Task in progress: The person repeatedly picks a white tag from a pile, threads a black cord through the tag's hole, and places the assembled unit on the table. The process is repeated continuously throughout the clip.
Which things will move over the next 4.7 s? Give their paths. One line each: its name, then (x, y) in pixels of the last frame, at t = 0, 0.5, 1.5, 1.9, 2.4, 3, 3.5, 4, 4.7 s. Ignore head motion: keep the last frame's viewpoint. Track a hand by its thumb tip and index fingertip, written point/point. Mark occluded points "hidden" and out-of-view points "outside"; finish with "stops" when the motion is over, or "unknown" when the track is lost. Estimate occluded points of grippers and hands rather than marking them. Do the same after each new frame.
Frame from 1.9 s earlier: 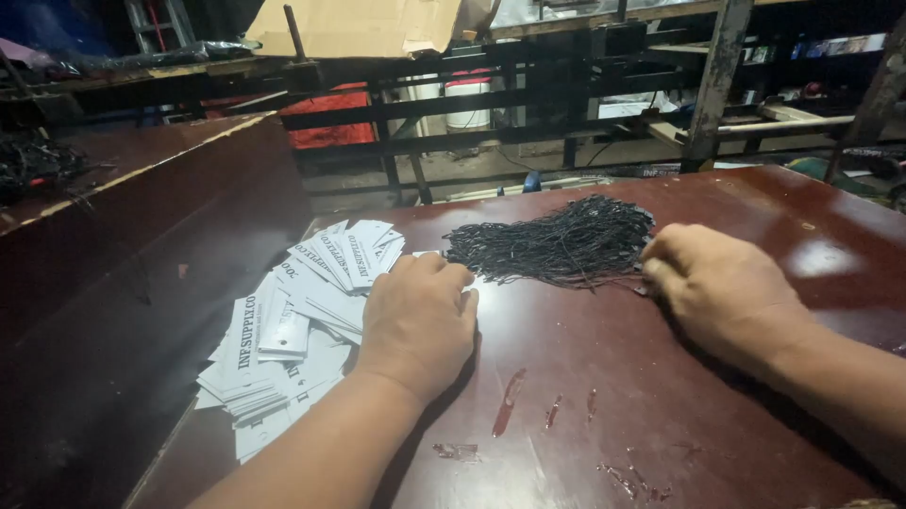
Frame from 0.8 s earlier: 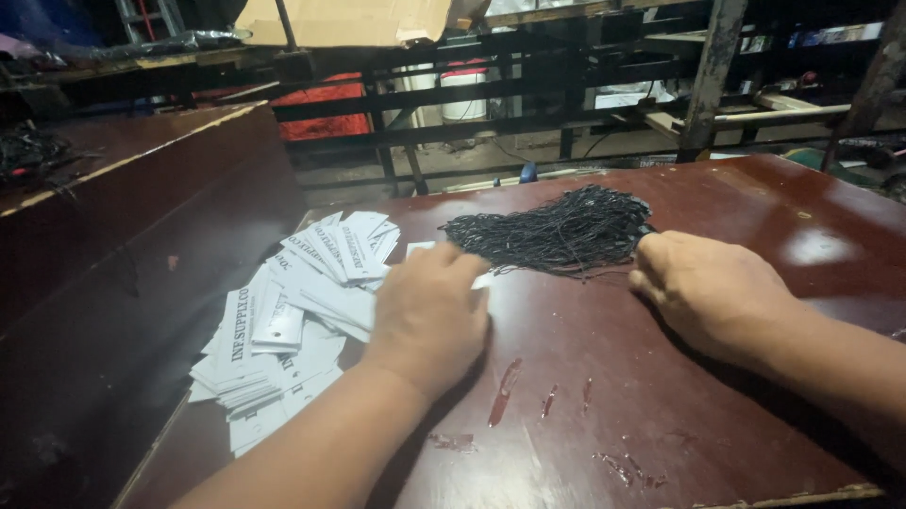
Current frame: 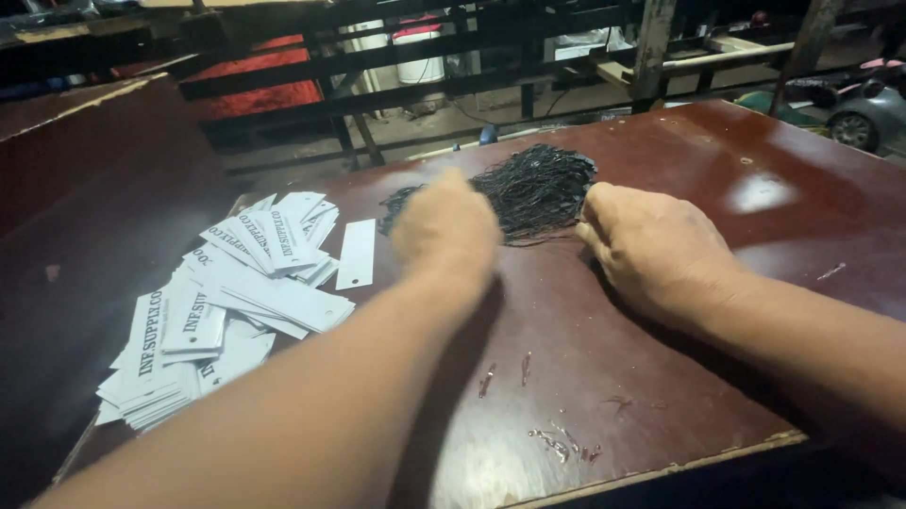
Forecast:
white printed hang tag: hidden hidden hidden hidden hidden hidden (250, 178) (454, 265) (500, 300)
thin black cord: (545, 240) (561, 238) (542, 216) (498, 245) (502, 261) (497, 248) (498, 249) (503, 245) (519, 231)
left hand: (464, 202)/(460, 212) (522, 229)/(509, 232) (412, 230)/(427, 244) (485, 242)/(452, 281) (497, 247)/(480, 303) (283, 253)/(258, 240) (220, 237)/(241, 227) (416, 248)/(413, 245) (512, 235)/(520, 232)
right hand: (583, 226)/(598, 229) (609, 216)/(604, 206) (655, 195)/(645, 189) (511, 268)/(501, 238) (506, 275)/(513, 276) (505, 254)/(515, 267) (506, 256)/(514, 266) (508, 254)/(519, 265) (516, 236)/(526, 246)

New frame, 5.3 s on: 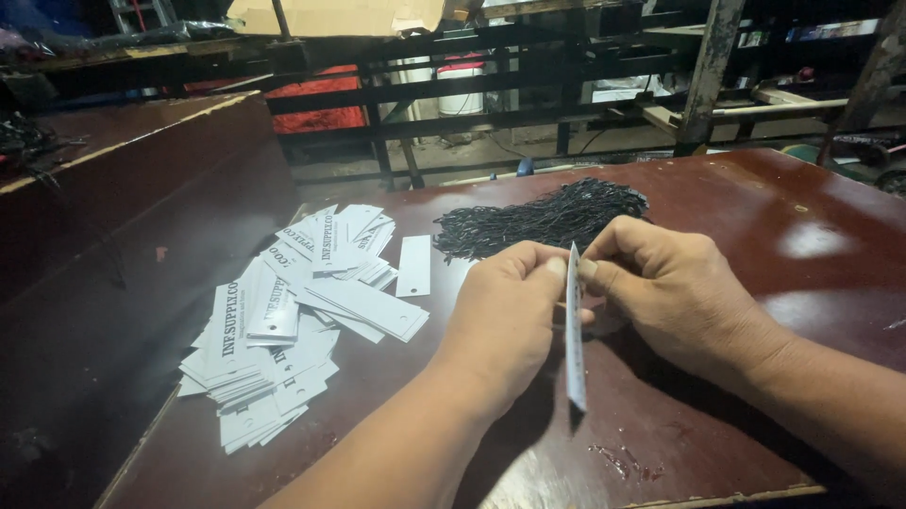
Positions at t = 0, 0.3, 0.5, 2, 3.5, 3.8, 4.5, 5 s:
white printed hang tag: (573, 325) (620, 328) (637, 322) (728, 314) (762, 220) (742, 203) (744, 190) (744, 190)
thin black cord: (580, 263) hidden hidden (605, 267) (727, 269) hidden hidden hidden
left hand: (565, 263)/(585, 269) (568, 275)/(574, 289) (548, 264)/(564, 280) (531, 295)/(538, 299) (608, 335)/(607, 339) (602, 329)/(603, 341) (603, 323)/(605, 338) (553, 287)/(562, 300)
right hand: (582, 267)/(587, 281) (598, 274)/(587, 285) (594, 270)/(581, 292) (712, 297)/(659, 285) (777, 232)/(787, 216) (753, 240)/(758, 227) (770, 239)/(773, 254) (751, 239)/(765, 215)

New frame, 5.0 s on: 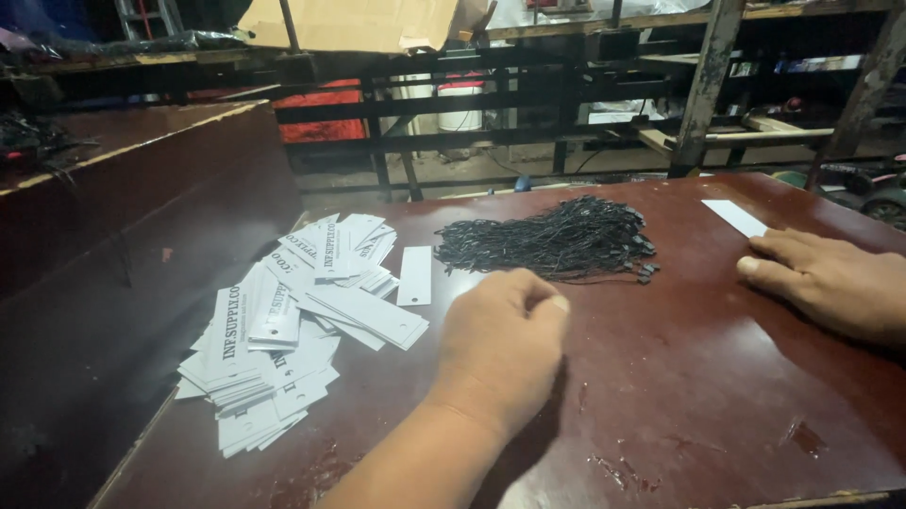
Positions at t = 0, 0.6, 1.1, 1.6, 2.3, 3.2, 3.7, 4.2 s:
thin black cord: hidden (576, 283) (591, 287) (648, 303) (607, 303) (564, 295) stops
left hand: (553, 302)/(560, 315) (514, 288)/(520, 301) (513, 288)/(519, 303) (631, 319)/(631, 330) (547, 313)/(573, 281) (307, 278)/(305, 279) (348, 271)/(303, 274) (318, 242)/(307, 242)
right hand: (741, 262)/(754, 240) (731, 267)/(722, 239) (664, 305)/(655, 299) (649, 330)/(665, 315) (671, 306)/(664, 270) (580, 308)/(589, 319) (578, 310)/(591, 320) (581, 304)/(587, 314)

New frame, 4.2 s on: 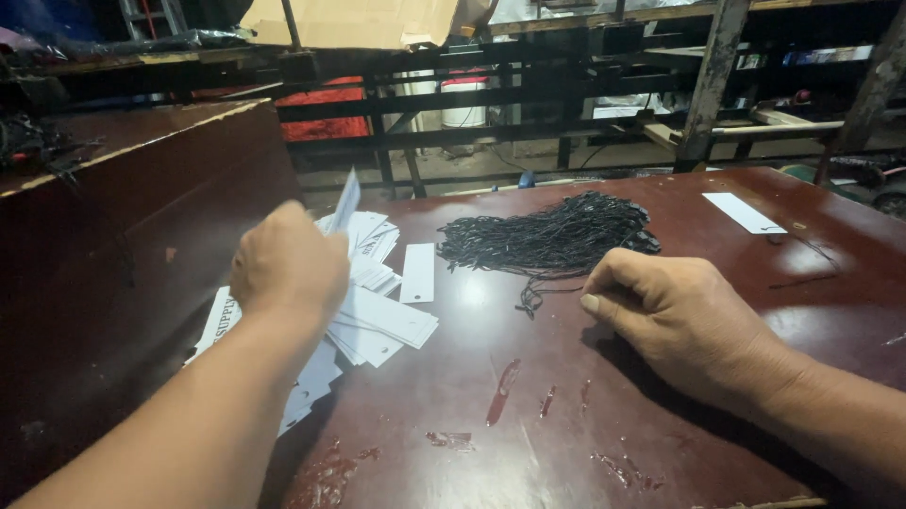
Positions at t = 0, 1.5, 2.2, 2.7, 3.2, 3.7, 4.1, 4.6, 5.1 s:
white printed hang tag: (344, 206) (607, 377) (679, 340) (667, 350) (733, 325) (736, 301) (703, 270) (735, 250) (713, 222)
thin black cord: (572, 290) (589, 295) hidden hidden (597, 284) (651, 294) (672, 312) (708, 336) (724, 221)
left hand: (323, 242)/(312, 243) (570, 309)/(584, 306) (587, 300)/(593, 307) (583, 290)/(575, 304) (493, 272)/(498, 290) (637, 322)/(621, 349) (645, 332)/(623, 352) (686, 375)/(658, 381) (687, 374)/(657, 374)
right hand: (588, 303)/(594, 312) (590, 307)/(600, 309) (606, 291)/(598, 313) (614, 311)/(587, 312) (684, 299)/(648, 296) (682, 283)/(657, 296) (718, 264)/(706, 254) (732, 300)/(743, 302) (731, 259)/(734, 249)

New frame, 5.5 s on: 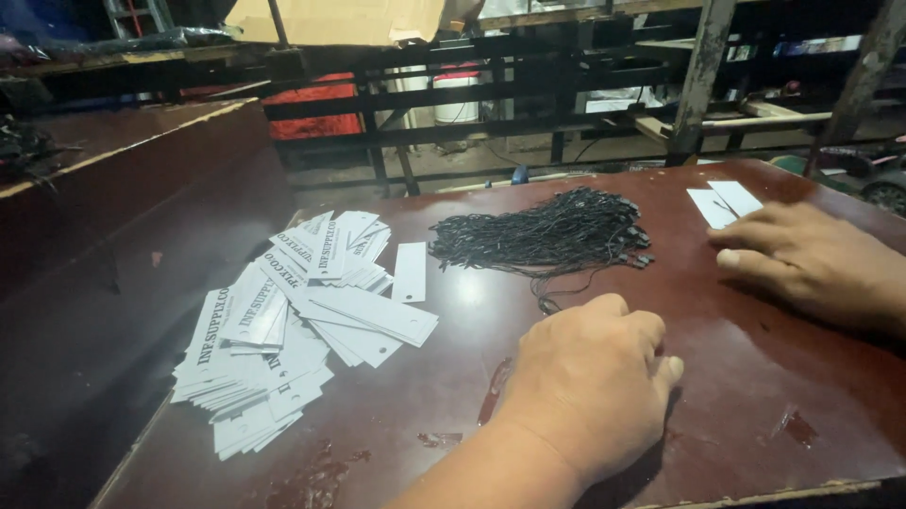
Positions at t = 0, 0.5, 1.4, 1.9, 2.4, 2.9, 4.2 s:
white printed hang tag: (712, 209) (693, 205) stops
thin black cord: (725, 208) (706, 215) stops
thin black cord: hidden hidden hidden (598, 270) (599, 279) (631, 280) (612, 308)
left hand: (675, 360)/(644, 366) (671, 358)/(641, 367) (477, 286)/(461, 275) (455, 294)/(447, 286) (456, 292)/(452, 285) (624, 295)/(632, 270) (612, 297)/(600, 250)
right hand: (737, 280)/(720, 269) (714, 242)/(725, 237) (708, 256)/(700, 223) (653, 271)/(643, 262) (641, 276)/(657, 282) (630, 296)/(641, 267) (605, 323)/(606, 328)

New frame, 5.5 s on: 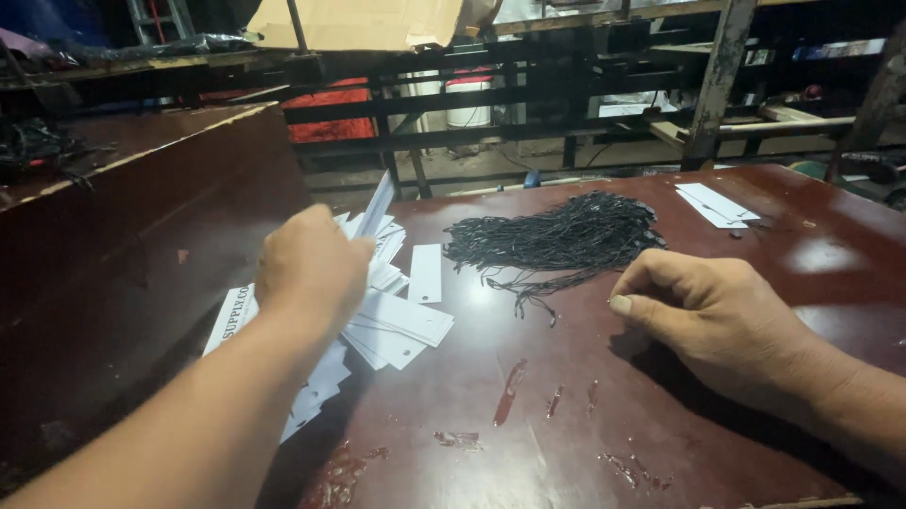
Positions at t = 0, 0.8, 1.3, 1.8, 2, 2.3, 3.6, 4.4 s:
white printed hang tag: (374, 209) (600, 295) (638, 363) (656, 377) (658, 376) (665, 381) (697, 373) (767, 319)
thin black cord: (612, 298) (625, 284) (623, 286) (627, 289) (629, 289) (627, 289) hidden (635, 278)
left hand: (359, 247)/(341, 258) (560, 251)/(550, 260) (616, 273)/(599, 272) (631, 293)/(608, 292) (637, 293)/(619, 306) (635, 294)/(621, 305) (617, 302)/(608, 312) (533, 291)/(556, 299)
right hand: (617, 304)/(625, 322) (628, 287)/(637, 306) (629, 290)/(634, 310) (620, 298)/(627, 317) (623, 298)/(628, 310) (623, 300)/(629, 311) (628, 295)/(624, 323) (724, 283)/(706, 285)

